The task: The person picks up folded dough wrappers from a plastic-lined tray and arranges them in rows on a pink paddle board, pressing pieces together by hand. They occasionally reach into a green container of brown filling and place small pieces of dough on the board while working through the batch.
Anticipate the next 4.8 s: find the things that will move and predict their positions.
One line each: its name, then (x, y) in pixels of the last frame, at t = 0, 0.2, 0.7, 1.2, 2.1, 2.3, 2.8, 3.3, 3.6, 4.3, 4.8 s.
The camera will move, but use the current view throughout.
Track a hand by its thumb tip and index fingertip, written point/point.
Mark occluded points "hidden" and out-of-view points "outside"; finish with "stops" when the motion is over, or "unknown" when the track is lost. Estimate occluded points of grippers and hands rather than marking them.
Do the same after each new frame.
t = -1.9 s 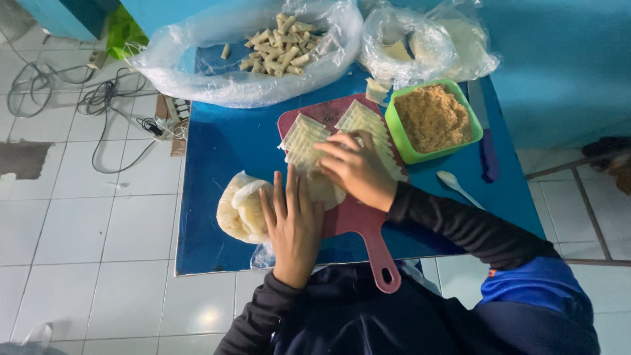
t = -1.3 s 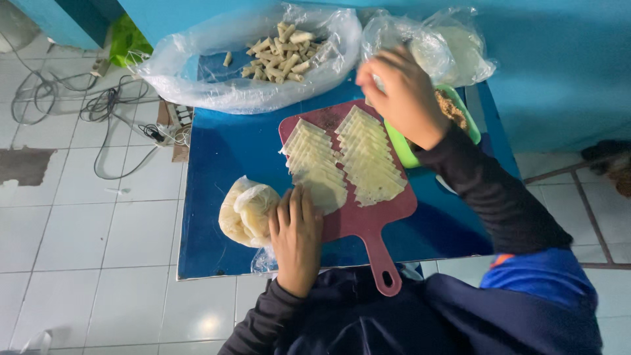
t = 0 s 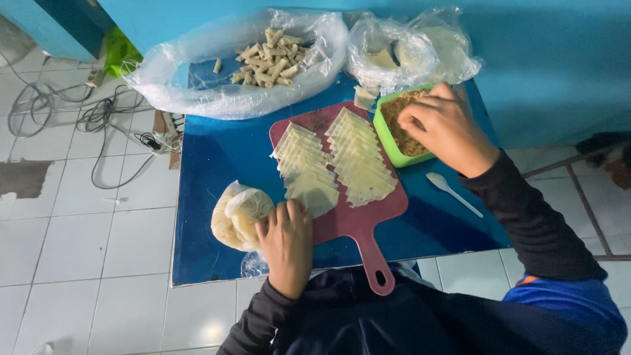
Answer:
left hand: (306, 212)/(297, 210) (309, 213)/(299, 205) (308, 212)/(296, 202) (309, 213)/(295, 199) (306, 211)/(297, 200) (305, 207)/(297, 199) (318, 215)/(307, 203) (317, 228)/(319, 201) (317, 231)/(323, 203) (312, 230)/(321, 204) (314, 214)/(316, 201)
right hand: (403, 127)/(405, 123) (344, 161)/(346, 160) (323, 211)/(312, 200) (323, 207)/(318, 200) (320, 205)/(319, 196) (320, 205)/(317, 195) (340, 197)/(341, 188) (338, 196)/(339, 191) (331, 198)/(328, 189) (337, 207)/(324, 200) (331, 218)/(328, 203)

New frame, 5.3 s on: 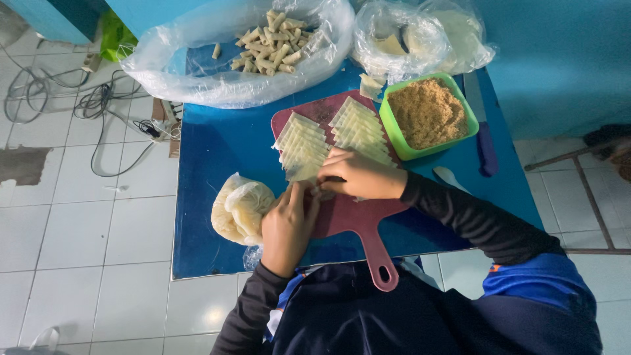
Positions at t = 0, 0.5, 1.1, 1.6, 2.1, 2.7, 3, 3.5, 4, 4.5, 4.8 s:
pale dough wrapper for a mini roll: (313, 185) (315, 185) (315, 184) (314, 181) (314, 180) (312, 175) (312, 173) (311, 166) (311, 157) (282, 122) (261, 98)
left hand: (315, 195)/(306, 193) (309, 202)/(312, 189) (310, 203)/(311, 190) (307, 203)/(311, 184) (311, 199)/(310, 184) (308, 198)/(307, 177) (311, 195)/(306, 176) (309, 191)/(302, 166) (317, 210)/(316, 189) (323, 202)/(313, 189) (336, 205)/(341, 183)
right hand: (323, 192)/(321, 184) (332, 195)/(327, 186) (332, 197)/(326, 187) (328, 190)/(325, 180) (329, 194)/(324, 182) (325, 185)/(319, 173) (332, 190)/(321, 179) (330, 182)/(316, 167) (321, 163)/(317, 154) (368, 83)/(366, 69) (423, 119)/(424, 118)

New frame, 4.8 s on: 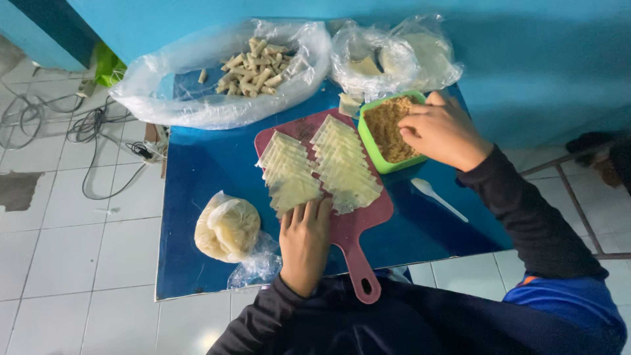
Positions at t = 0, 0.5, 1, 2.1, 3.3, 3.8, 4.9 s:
pale dough wrapper for a mini roll: (247, 119) (208, 76) stops
left hand: (323, 220)/(328, 198) (335, 206)/(326, 204) (336, 206)/(326, 201) (339, 210)/(330, 209) (348, 215)/(343, 202) (348, 225)/(347, 200) (352, 224)/(349, 198)
right hand: (404, 134)/(406, 132) (385, 143)/(390, 143) (381, 150)/(382, 147) (350, 205)/(348, 196) (395, 136)/(409, 136) (371, 198)/(377, 190) (372, 200)/(379, 191)

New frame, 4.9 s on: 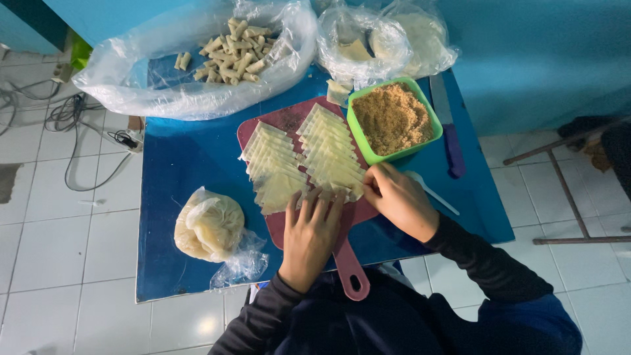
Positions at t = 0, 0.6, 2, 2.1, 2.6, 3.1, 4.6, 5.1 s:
left hand: (343, 215)/(339, 190) (344, 214)/(340, 193) (333, 209)/(340, 191) (333, 207)/(340, 190) (334, 189)/(331, 185) (335, 185)/(332, 180) (338, 198)/(338, 186) (332, 194)/(334, 177)
right hand: (363, 190)/(371, 181) (353, 192)/(353, 186) (360, 203)/(349, 192) (360, 200)/(349, 190) (349, 204)/(348, 181) (352, 188)/(349, 180) (353, 192)/(349, 179) (354, 185)/(351, 174)

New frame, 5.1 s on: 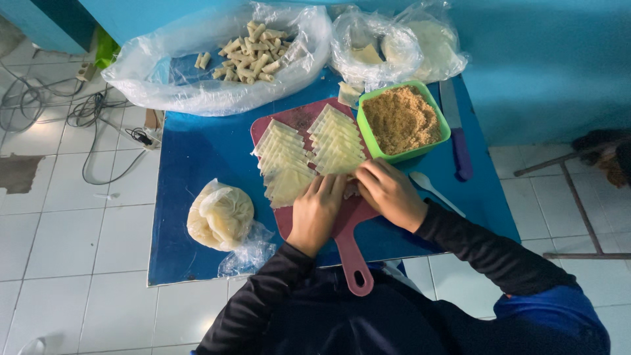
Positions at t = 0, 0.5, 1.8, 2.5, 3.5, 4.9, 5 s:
pale dough wrapper for a mini roll: (350, 178) (345, 176) (337, 168) (346, 143) (212, 60) stops
left hand: (339, 195)/(342, 178) (342, 190)/(338, 177) (328, 183)/(326, 162) (338, 205)/(342, 188) (338, 189)/(330, 186) (339, 190)/(333, 182) (342, 190)/(336, 184)
right hand: (361, 187)/(359, 176) (359, 190)/(355, 178) (357, 178)/(346, 164) (351, 143)/(350, 139) (387, 140)/(388, 137) (354, 192)/(350, 182) (353, 190)/(353, 181)

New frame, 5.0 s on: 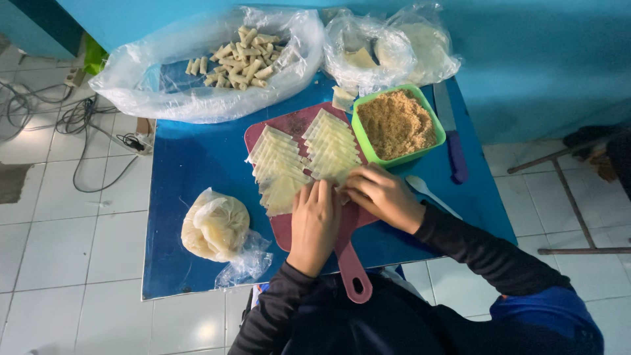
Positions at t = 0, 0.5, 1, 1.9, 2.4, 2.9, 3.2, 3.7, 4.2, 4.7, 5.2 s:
left hand: (338, 194)/(332, 188) (339, 194)/(337, 181) (343, 216)/(347, 192) (348, 214)/(352, 194) (344, 217)/(349, 193) (345, 217)/(350, 194) (345, 218)/(349, 196) (347, 218)/(351, 195) (338, 215)/(343, 192) (341, 208)/(346, 193) (339, 190)/(338, 182)
right hand: (350, 193)/(349, 184) (360, 191)/(356, 181) (370, 189)/(374, 183) (359, 193)/(353, 184) (366, 198)/(357, 190) (350, 187)/(355, 179) (362, 185)/(365, 180) (378, 189)/(369, 173) (367, 195)/(355, 188) (368, 197)/(355, 188) (356, 198)/(351, 178)

